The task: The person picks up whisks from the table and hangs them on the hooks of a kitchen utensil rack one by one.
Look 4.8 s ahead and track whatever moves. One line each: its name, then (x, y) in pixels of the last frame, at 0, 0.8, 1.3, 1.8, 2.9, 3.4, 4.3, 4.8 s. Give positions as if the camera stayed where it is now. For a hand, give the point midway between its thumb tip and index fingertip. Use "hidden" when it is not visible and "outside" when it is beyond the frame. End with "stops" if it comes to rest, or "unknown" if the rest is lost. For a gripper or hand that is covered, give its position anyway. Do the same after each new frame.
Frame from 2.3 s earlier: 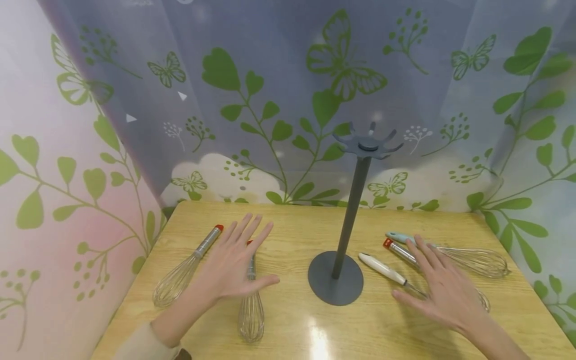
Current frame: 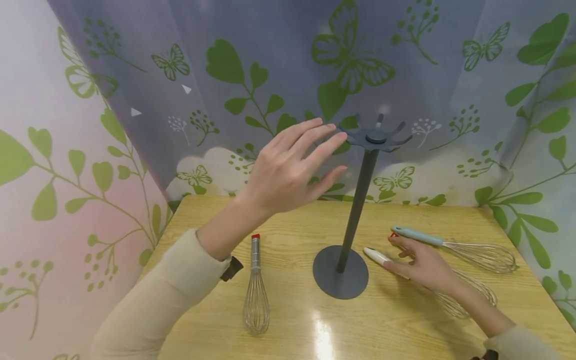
left hand: (343, 153) (351, 147) (359, 147) (349, 143) stops

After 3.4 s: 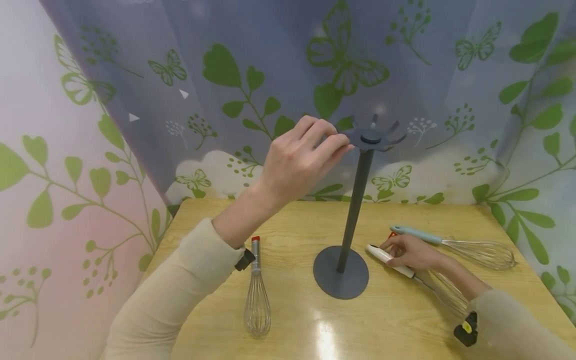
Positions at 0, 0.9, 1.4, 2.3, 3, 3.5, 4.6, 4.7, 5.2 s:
white-handled whisk: (406, 271) (405, 267) (403, 264) (396, 258) (391, 252) (392, 246) (390, 237) (391, 235) (398, 229)
right hand: (378, 252) (380, 243) (381, 237) (379, 229) (377, 222) (382, 215) (388, 204) (389, 203) (396, 197)

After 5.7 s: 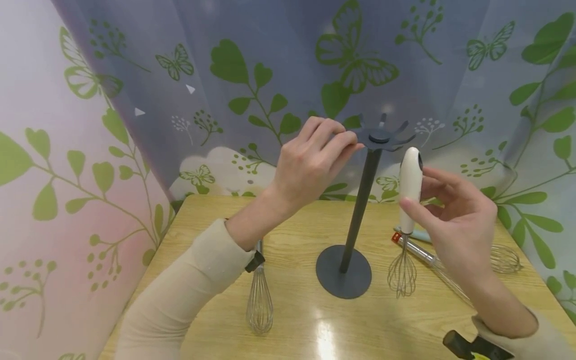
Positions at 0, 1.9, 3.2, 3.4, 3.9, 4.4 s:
white-handled whisk: (408, 222) (411, 214) (393, 210) (392, 211) (386, 211) (387, 211)
right hand: (406, 188) (396, 179) (386, 178) stops

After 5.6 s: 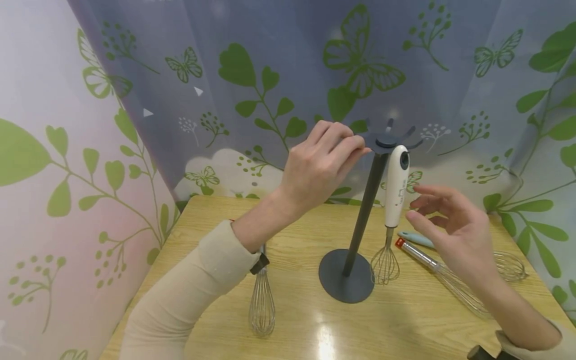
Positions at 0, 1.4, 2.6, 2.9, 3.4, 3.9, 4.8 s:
right hand: (407, 202) (405, 226) (410, 232) (410, 234) stops

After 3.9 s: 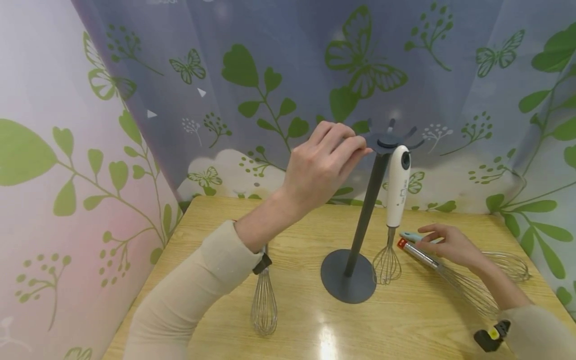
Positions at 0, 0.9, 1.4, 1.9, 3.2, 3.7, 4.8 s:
right hand: (411, 233) (410, 237) (410, 242) (408, 245) (405, 248) (406, 249) (405, 242)

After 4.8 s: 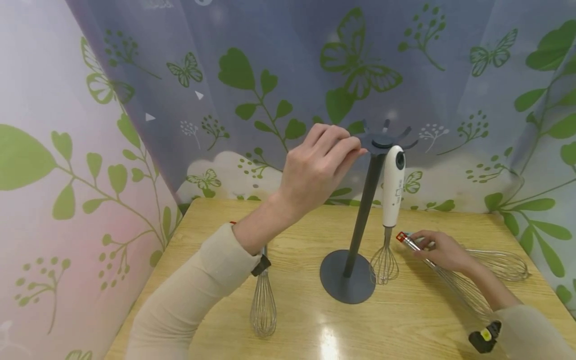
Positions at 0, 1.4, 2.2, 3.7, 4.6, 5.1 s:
steel whisk with red cap: (437, 268) (428, 260) (422, 252) (417, 237) (419, 230) (422, 226)
right hand: (404, 242) (399, 226) (399, 216) (402, 204) (408, 197) (411, 192)

